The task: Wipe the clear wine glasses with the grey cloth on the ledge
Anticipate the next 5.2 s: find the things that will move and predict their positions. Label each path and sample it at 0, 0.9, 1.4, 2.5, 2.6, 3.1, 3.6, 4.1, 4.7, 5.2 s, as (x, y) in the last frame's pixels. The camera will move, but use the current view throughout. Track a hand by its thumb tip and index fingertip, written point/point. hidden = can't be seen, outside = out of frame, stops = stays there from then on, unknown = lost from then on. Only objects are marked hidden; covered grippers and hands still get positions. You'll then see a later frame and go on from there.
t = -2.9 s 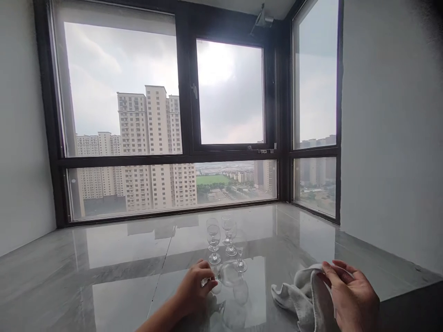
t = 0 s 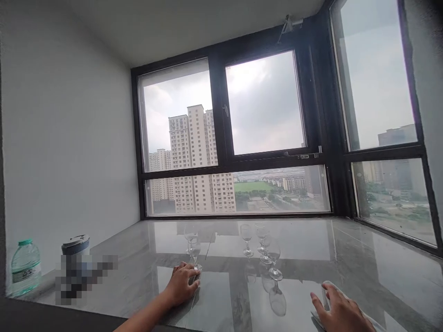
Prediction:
clear wine glass: (195, 253) (186, 247) stops
large clear wine glass: (274, 257) (274, 257) (274, 257) (221, 271) (202, 268) (178, 261) stops
clear wine glass: (246, 237) (246, 237) (246, 237) (246, 237) (246, 237) (246, 237) (246, 237) (242, 239) (210, 239) (204, 240)
left hand: (198, 283)/(202, 273) (187, 272)/(189, 266) (216, 286)/(219, 291) (229, 313)/(232, 298) (209, 306)/(212, 294) (184, 289)/(186, 277) (240, 297)/(238, 278) (251, 264)/(249, 254) (219, 262)/(215, 253) (217, 259)/(211, 249)
right hand: (318, 292)/(321, 287) (325, 293)/(345, 300) (311, 307)/(320, 288) (323, 311)/(327, 294) (323, 310)/(327, 294) (323, 311)/(327, 294) (324, 312)/(327, 295) (327, 315)/(332, 299) stops

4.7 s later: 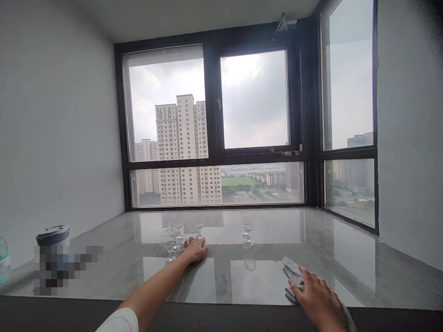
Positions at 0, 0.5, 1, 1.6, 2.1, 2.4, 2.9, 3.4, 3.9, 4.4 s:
grey cloth: (293, 275) (293, 275) (293, 275) (293, 275) (293, 275) (293, 275) (293, 275) (293, 275) (293, 275) (281, 260)
small clear wine glass: (248, 231) (248, 231) (247, 227) (207, 237) (192, 238) stops
small clear wine glass: (246, 221) (246, 221) (246, 221) (246, 221) (246, 221) (246, 221) (246, 221) (238, 231) (186, 254) (207, 251)
left hand: (207, 247)/(204, 239) (206, 244)/(200, 236) (261, 246)/(257, 239) (214, 260)/(215, 254) (204, 264)/(198, 250) (228, 272)/(226, 255) (256, 238)/(251, 231) (247, 253)/(244, 248) (195, 283)/(197, 271) (210, 274)/(213, 278)

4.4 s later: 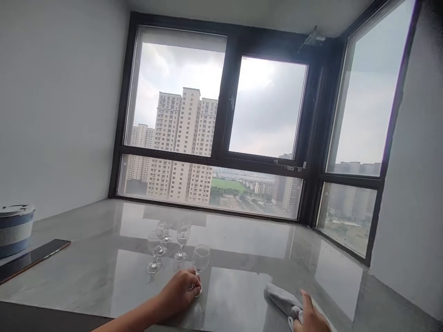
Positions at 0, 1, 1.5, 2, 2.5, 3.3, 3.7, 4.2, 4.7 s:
grey cloth: (282, 286) (262, 251) (251, 264) (262, 268) (248, 270) (259, 271) (295, 276) (290, 277) (290, 275)
small clear wine glass: (182, 243) (182, 243) (182, 243) (182, 243) (182, 243) (182, 243) (182, 243) (182, 243) (206, 249)
small clear wine glass: (201, 264) (238, 253) (243, 263) (250, 269) (234, 249) (227, 248) (246, 242) stops
left hand: (199, 289)/(202, 295) (228, 266)/(233, 259) (230, 267)/(234, 266) (241, 275)/(238, 285) (235, 257)/(234, 263) (230, 256)/(227, 256) (248, 251)/(246, 248) (195, 256)/(189, 247) (211, 258)/(207, 259)

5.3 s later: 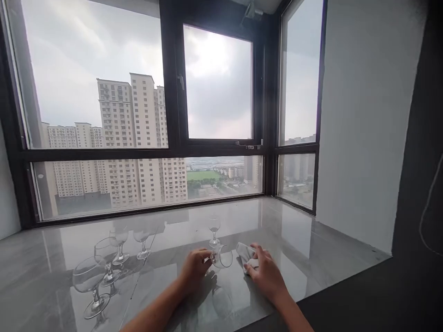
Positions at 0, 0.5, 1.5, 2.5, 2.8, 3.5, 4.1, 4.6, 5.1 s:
grey cloth: (247, 256) (249, 248) (244, 258) (250, 248) (221, 267) (254, 257) (257, 259) (254, 258) (253, 258)
large clear wine glass: (91, 285) (91, 285) (91, 285) (91, 285) (91, 285) (91, 285) (91, 285) (91, 285) (211, 282)
small clear wine glass: (221, 257) (220, 253) (229, 263) (208, 241) (206, 239) (216, 252) (219, 242) stops
left hand: (211, 258)/(216, 264) (210, 257)/(213, 257) (223, 269)/(222, 274) (208, 247)/(213, 255) (212, 249)/(216, 253) (221, 259)/(217, 264) (211, 263)/(205, 255) (84, 291)/(61, 284) (206, 296)/(206, 294)
right hand: (248, 260)/(250, 245) (257, 253)/(259, 236) (244, 256)/(245, 237) (252, 245)/(258, 232) (224, 270)/(227, 249) (263, 266)/(258, 243) (260, 262)/(261, 246) (257, 265)/(257, 246) (260, 266)/(257, 245)

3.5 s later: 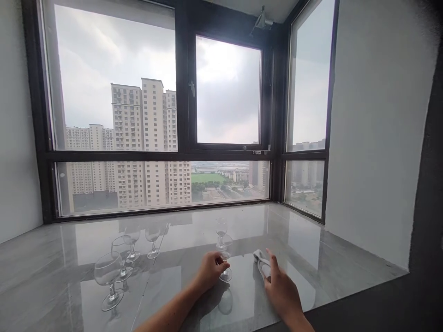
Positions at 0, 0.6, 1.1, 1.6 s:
large clear wine glass: (109, 279) (109, 279) (109, 279) (220, 285)
small clear wine glass: (225, 256) (229, 246) stops
left hand: (230, 263)/(226, 268) (220, 267)/(214, 258) (107, 283)/(86, 275) (215, 299)/(216, 297)

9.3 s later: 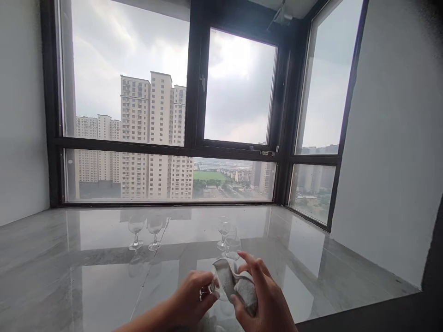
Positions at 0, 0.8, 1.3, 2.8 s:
grey cloth: (237, 284) (234, 280) (242, 291) (227, 296)
clear wine glass: (221, 280) (225, 288) (225, 289) (195, 257)
left hand: (213, 297)/(215, 296) (217, 298)/(220, 299) (217, 300)/(219, 300) (204, 266)/(206, 274)
right hand: (243, 297)/(238, 254) (247, 295)/(237, 250) (244, 294)/(233, 257) (226, 286)/(232, 257)

